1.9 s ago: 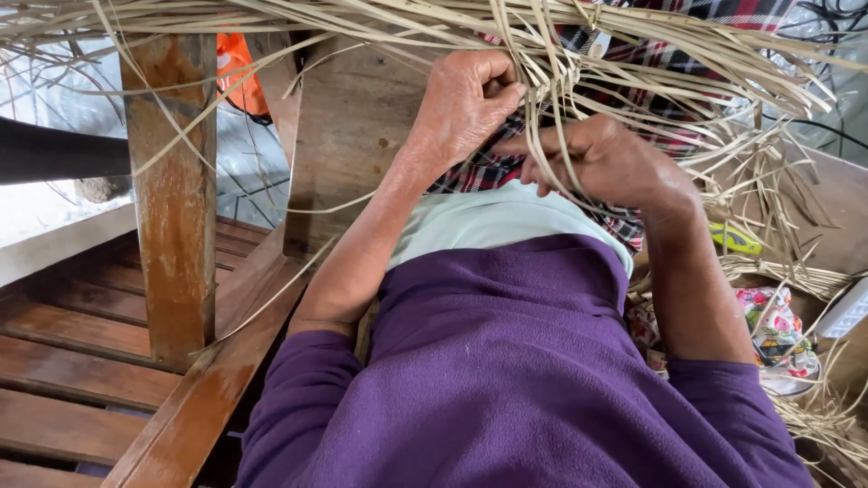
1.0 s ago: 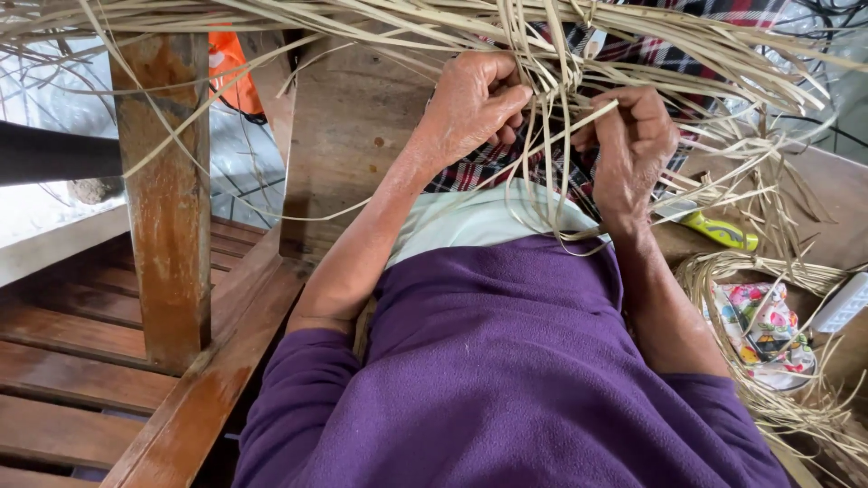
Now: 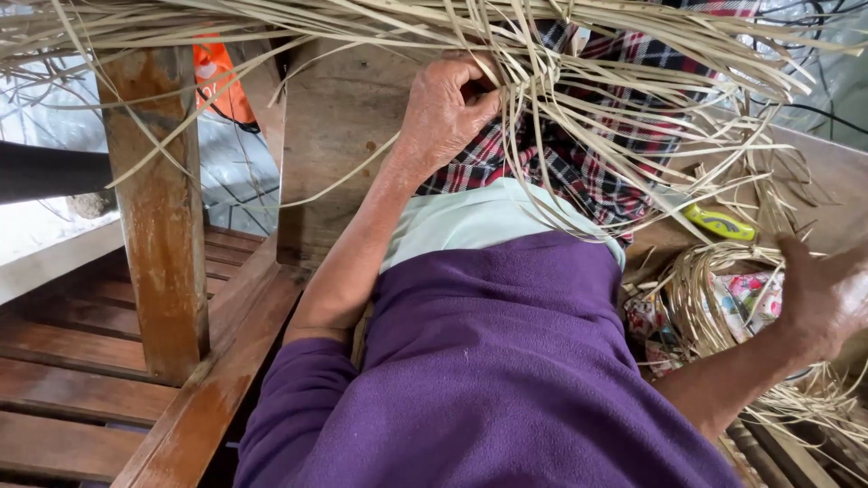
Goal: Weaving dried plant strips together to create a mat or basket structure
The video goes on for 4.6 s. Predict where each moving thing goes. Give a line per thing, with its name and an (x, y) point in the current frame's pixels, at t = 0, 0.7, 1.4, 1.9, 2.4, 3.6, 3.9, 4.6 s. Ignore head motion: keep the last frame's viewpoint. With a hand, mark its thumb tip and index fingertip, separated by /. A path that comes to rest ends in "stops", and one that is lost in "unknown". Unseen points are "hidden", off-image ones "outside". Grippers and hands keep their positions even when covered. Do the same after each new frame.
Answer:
left hand: (505, 97)/(501, 94) (521, 106)/(518, 106) (523, 109)/(523, 99) (520, 116)/(515, 111) (525, 111)/(519, 103) stops
right hand: (783, 234)/outside (557, 97)/(561, 109) (569, 117)/(578, 121) (573, 137)/(576, 119) (547, 124)/(559, 116) (554, 109)/(566, 105) (560, 113)/(574, 105) (622, 122)/(626, 99)

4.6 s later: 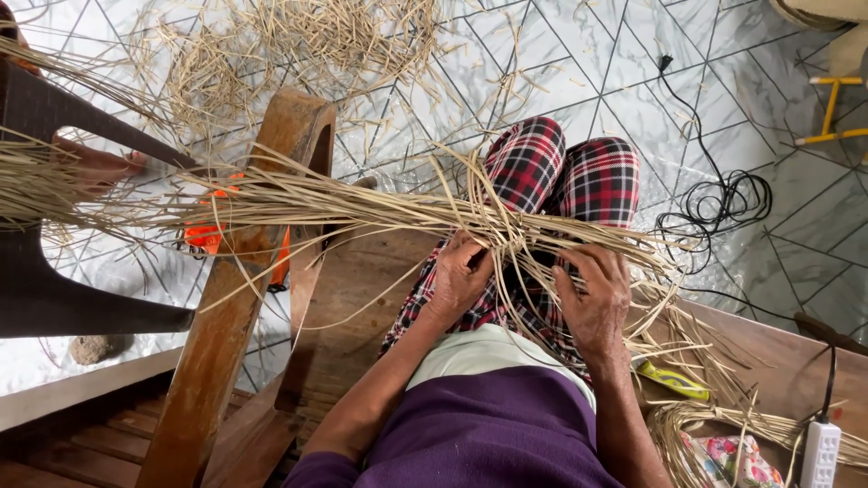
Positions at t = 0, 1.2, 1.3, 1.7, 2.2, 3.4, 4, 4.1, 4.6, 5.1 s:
right hand: (560, 265)/(561, 250) (575, 260)/(610, 228) stops

